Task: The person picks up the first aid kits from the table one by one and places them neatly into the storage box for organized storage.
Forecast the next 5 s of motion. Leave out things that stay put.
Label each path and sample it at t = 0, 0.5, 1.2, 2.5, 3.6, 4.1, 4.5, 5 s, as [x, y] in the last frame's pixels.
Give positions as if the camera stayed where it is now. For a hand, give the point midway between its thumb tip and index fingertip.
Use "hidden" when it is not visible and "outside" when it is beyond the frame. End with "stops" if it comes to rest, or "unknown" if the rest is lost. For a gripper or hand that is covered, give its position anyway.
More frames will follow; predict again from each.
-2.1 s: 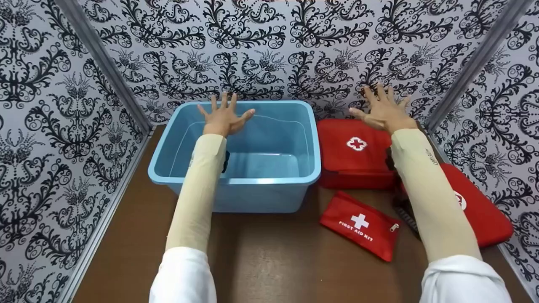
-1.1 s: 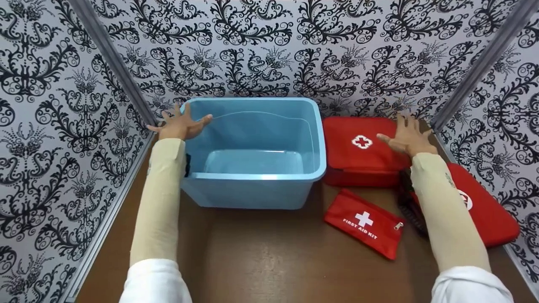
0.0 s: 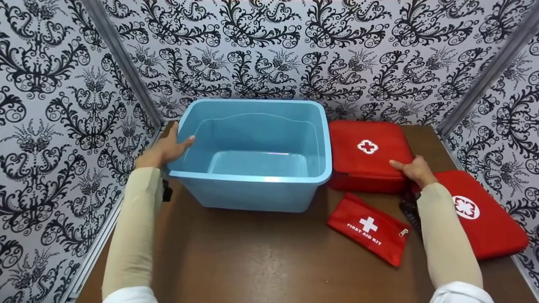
red fabric first aid bag with cross emblem: [367, 154] [367, 154] [365, 152] [361, 147] hidden hidden hidden [350, 106]
left hand: [186, 129] [179, 133] stops

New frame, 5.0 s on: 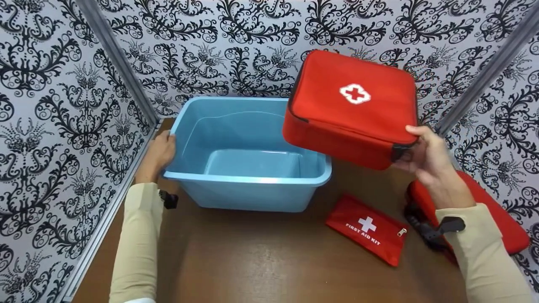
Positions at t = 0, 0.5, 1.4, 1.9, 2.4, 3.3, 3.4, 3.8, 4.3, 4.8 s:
red fabric first aid bag with cross emblem: [352, 106] [327, 109] [290, 116] [268, 122] [258, 128] [245, 138] [242, 137] [237, 138] [236, 143] [236, 145]
right hand: [404, 132] [375, 132] [339, 133] [320, 133] [299, 130] [267, 135] [264, 135] [258, 136] [259, 137] [254, 142]

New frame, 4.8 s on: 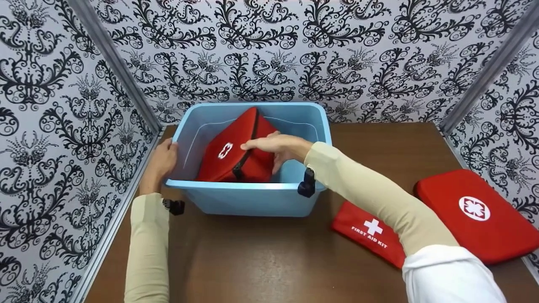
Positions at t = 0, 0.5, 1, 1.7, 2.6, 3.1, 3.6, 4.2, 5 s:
red fabric first aid bag with cross emblem: [237, 151] [237, 151] [238, 151] [237, 156] [237, 158] [237, 159] [238, 161] stops
right hand: [255, 147] [254, 142] [259, 138] [265, 153] [266, 159] [269, 162] [272, 163] [267, 160] [269, 144]

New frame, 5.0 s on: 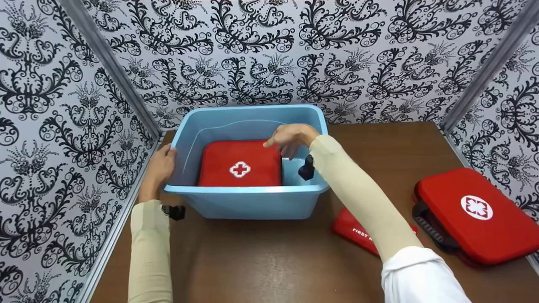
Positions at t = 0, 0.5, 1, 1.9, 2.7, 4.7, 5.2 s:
right hand: [268, 147] [281, 130] [299, 126] [338, 134] [382, 155] [519, 225] [533, 237]

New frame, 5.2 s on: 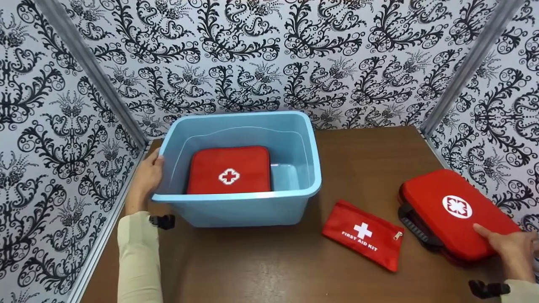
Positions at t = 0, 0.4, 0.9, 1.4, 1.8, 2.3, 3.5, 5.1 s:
red hard first aid case with black handle: [456, 214] [457, 214] [456, 214] [456, 213] [455, 210] [447, 208] [426, 193] hidden
right hand: [509, 232] [512, 238] [489, 235] [486, 232] [489, 228] [493, 229] [470, 214] unknown

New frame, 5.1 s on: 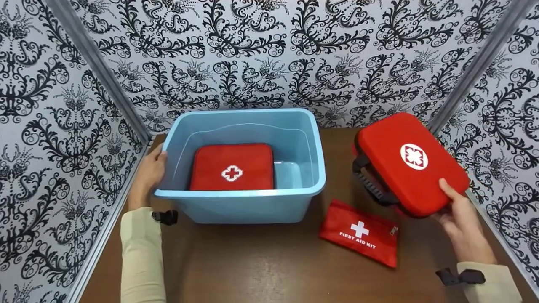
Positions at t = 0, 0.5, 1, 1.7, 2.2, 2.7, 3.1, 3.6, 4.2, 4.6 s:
red hard first aid case with black handle: hidden hidden [382, 151] [351, 147] [329, 142] [310, 135] [290, 128] [263, 128] [242, 139] [233, 148]

